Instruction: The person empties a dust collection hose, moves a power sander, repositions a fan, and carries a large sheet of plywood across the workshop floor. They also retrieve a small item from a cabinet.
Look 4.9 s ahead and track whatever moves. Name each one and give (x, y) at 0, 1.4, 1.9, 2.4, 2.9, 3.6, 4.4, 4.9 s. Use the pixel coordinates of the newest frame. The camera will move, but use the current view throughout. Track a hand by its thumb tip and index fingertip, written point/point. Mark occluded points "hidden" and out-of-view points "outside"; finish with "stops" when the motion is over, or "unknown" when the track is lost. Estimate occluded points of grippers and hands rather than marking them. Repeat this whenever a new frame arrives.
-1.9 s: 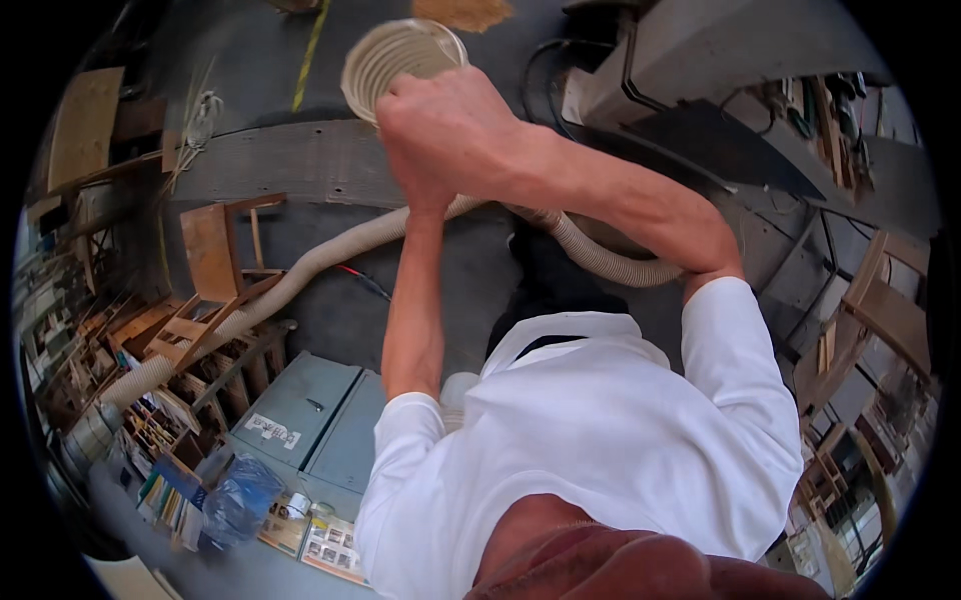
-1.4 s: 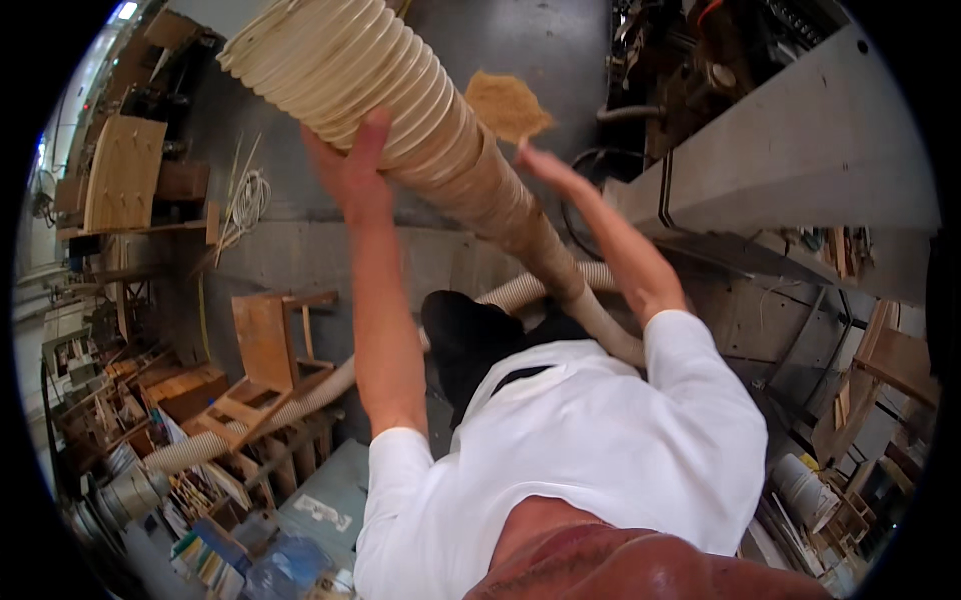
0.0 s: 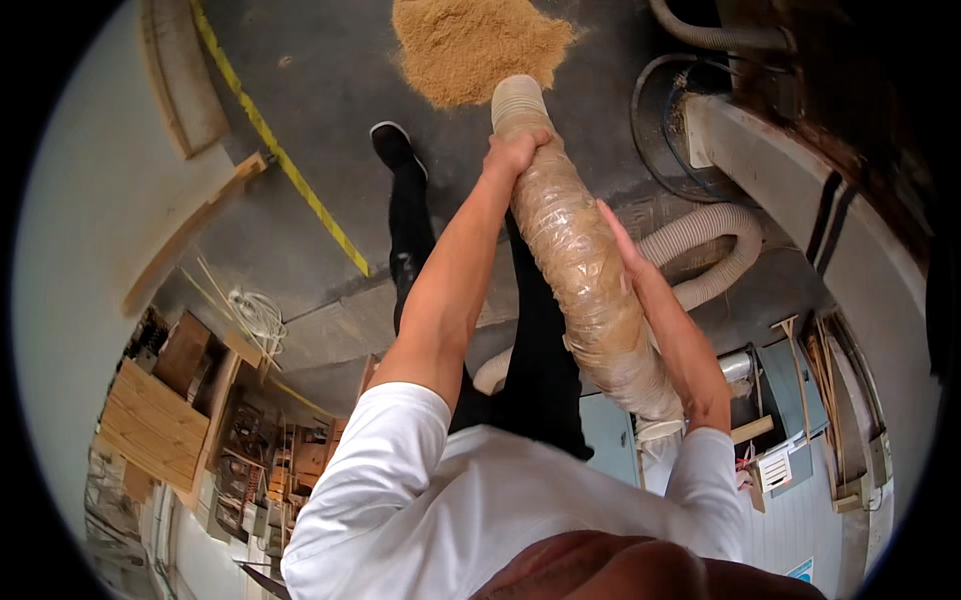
beige ribbed dust hose with taped end: (578, 255) (457, 198) (411, 137) (433, 122) (479, 114) (532, 186) (517, 164) (444, 155)
left hand: (540, 139)/(496, 146) (427, 103)/(394, 115) (392, 30)/(374, 46) outside/(441, 10) (542, 4)/(509, 7) (557, 76)/(525, 62) (540, 55)/(505, 47) (448, 43)/(414, 48)
right hand: (600, 201)/(563, 213) (472, 140)/(441, 166) (427, 61)/(393, 85) (475, 39)/(435, 53) (547, 51)/(506, 52) (591, 147)/(553, 140) (554, 116)/(529, 109) (484, 101)/(441, 116)

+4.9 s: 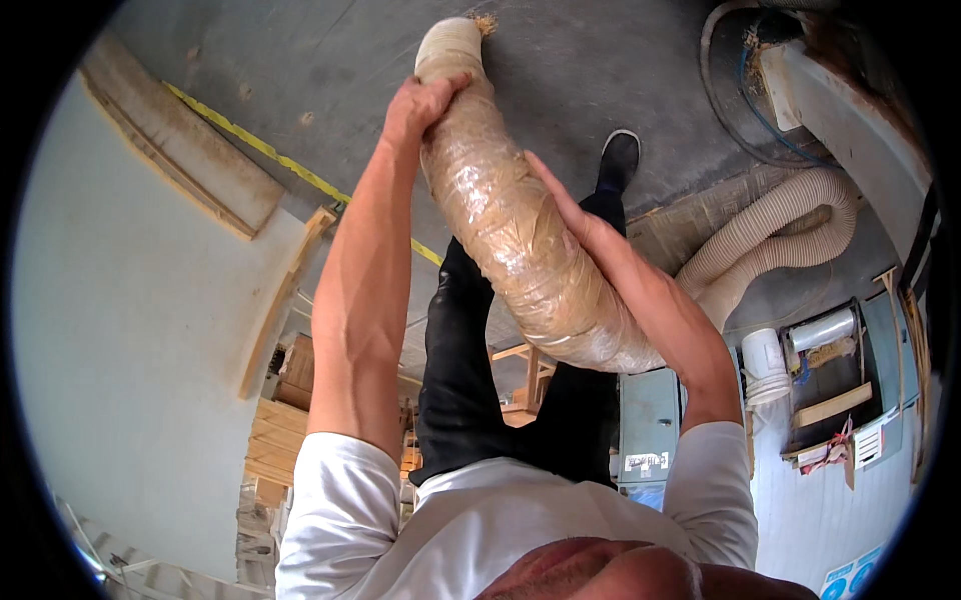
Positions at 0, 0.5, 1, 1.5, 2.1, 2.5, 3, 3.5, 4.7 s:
beige ribbed dust hose with taped end: (508, 217) (540, 283) (561, 193) (642, 72) (662, 46) (550, 103) (568, 38) (606, 30) (760, 238)
left hand: (466, 77)/(433, 86) (500, 151)/(462, 150) (511, 89)/(544, 95) outside outside outside outside outside (801, 159)/(765, 124)
right hand: (533, 153)/(491, 174) (548, 219)/(513, 239) (614, 128)/(558, 129) (715, 58)/(643, 42) outside (574, 28)/(529, 61) outside outside/(607, 0) (811, 221)/(785, 201)

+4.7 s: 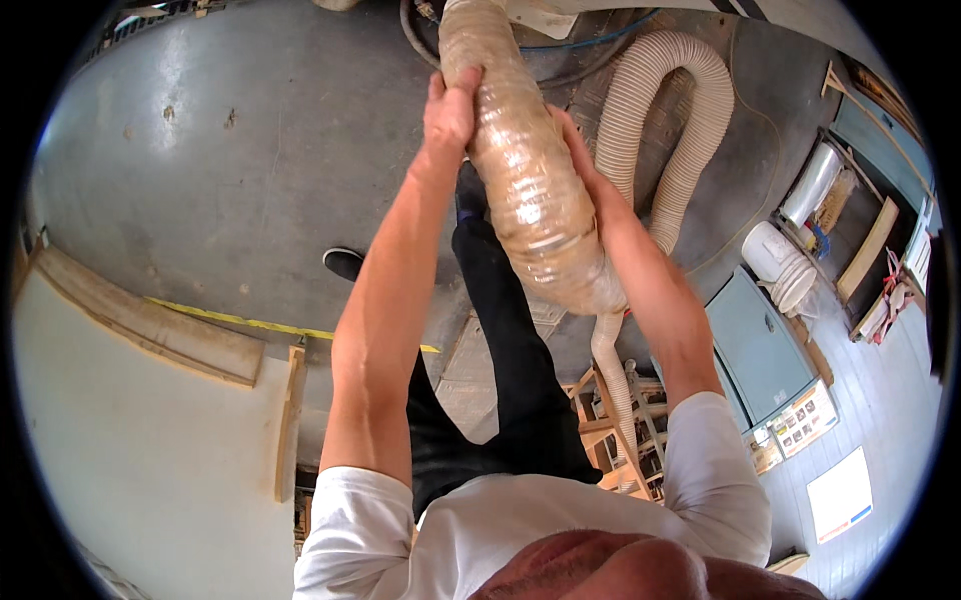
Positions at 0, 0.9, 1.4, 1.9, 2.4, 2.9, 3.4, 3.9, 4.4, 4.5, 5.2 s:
beige ribbed dust hose with taped end: (522, 172) (476, 237) (514, 238) (627, 270) (711, 283) (743, 209) (700, 112) (676, 175) (697, 221) (723, 227) (742, 233)
left hand: (476, 69)/(450, 74) (511, 198)/(510, 181) (579, 301)/(561, 275) (738, 371)/(708, 322) (826, 369)/(797, 320) (858, 255)/(824, 216) (800, 73)/(748, 46) (762, 139)/(710, 135) (803, 249)/(770, 228) (810, 283)/(784, 262) (613, 334)/(592, 340)
right hand: (557, 102)/(524, 113) (595, 226)/(550, 230) (627, 276)/(590, 277) (750, 372)/(718, 354) (818, 361)/(801, 348) (860, 253)/(840, 248) (808, 83)/(784, 79) (818, 154)/(792, 149) (803, 243)/(782, 241) (817, 272)/(799, 270) (775, 318)/(772, 319)

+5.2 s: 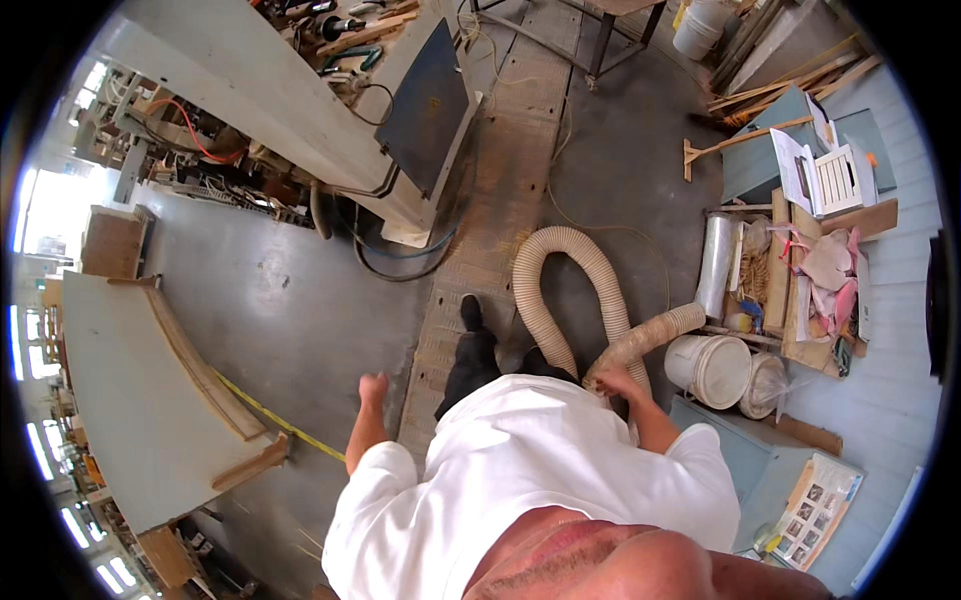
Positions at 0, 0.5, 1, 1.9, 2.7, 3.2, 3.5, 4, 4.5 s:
left hand: (384, 373)/(380, 383) (406, 321)/(404, 323) (437, 182)/(435, 191) (477, 89)/(472, 99) (456, 15)/(453, 23) (415, 16)/(413, 22) (397, 7)/(395, 13) outside outside
right hand: (594, 376)/(595, 381) (583, 263)/(587, 270) (578, 307)/(583, 310) (600, 113)/(604, 117) (518, 0)/(520, 2) outside outside outside outside

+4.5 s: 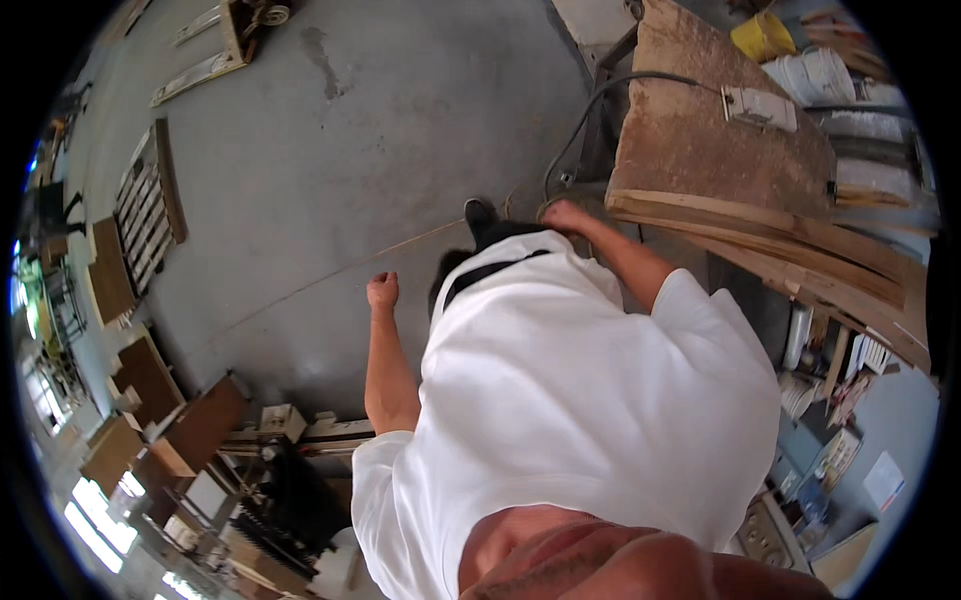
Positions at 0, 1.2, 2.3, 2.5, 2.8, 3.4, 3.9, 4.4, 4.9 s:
white power sander with black cord: (758, 108) (758, 108) (732, 106) (733, 98) (714, 81) (482, 90) (191, 152) (294, 216) (377, 211)
left hand: (399, 271)/(393, 272) (511, 89)/(509, 87) (771, 130)/(783, 127) (768, 109)/(775, 111) (742, 74)/(739, 76) (504, 75)/(510, 89) (196, 160)/(200, 170) (305, 213)/(310, 219) (390, 198)/(400, 200)
right hand: (546, 219)/(548, 220) (487, 240)/(489, 244) (345, 107)/(351, 111) (385, 111)/(382, 109) (424, 128)/(419, 130) (389, 140)/(389, 141) (202, 186)/(222, 196) (218, 274)/(225, 276) (328, 252)/(328, 246)

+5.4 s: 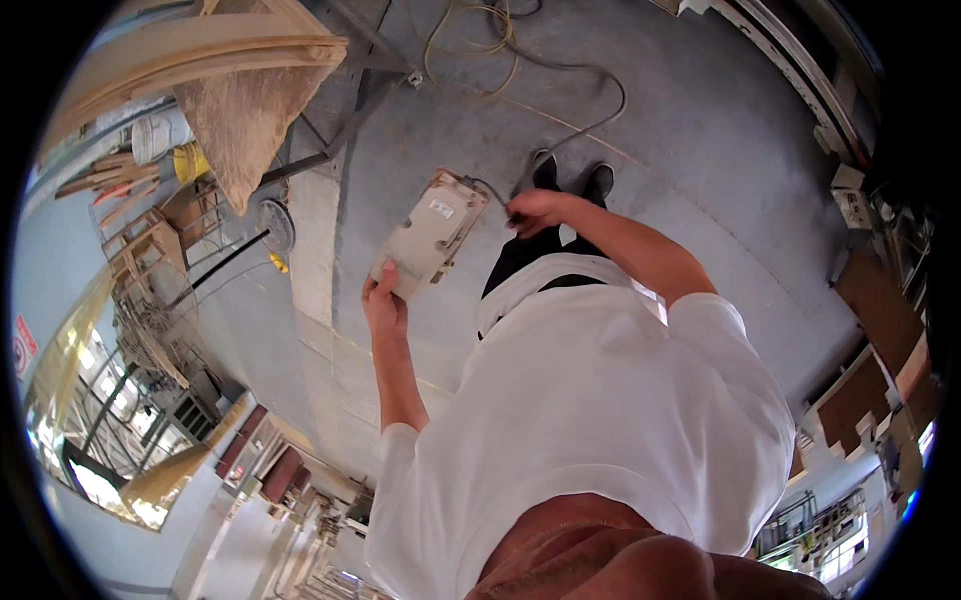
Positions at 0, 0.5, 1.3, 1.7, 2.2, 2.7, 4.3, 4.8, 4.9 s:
white power sander with black cord: (429, 234) (390, 311) (484, 269) (497, 253) (458, 253) (476, 241) hidden hidden hidden
coiled yellow cord: (471, 51) (471, 51) (476, 47) (505, 26) outside outside (581, 71) (505, 75) (491, 147)
left hand: (388, 258)/(389, 247) (366, 336)/(366, 332) (458, 286)/(459, 292) (474, 270)/(476, 275) (442, 272)/(443, 274) (463, 264)/(464, 262) unknown
right hand: (508, 210)/(507, 215) (498, 201)/(514, 209) (512, 29)/(529, 27) (543, 13)/(548, 15) outside outside (612, 109)/(611, 109) (511, 115)/(515, 113) (456, 135)/(453, 127)

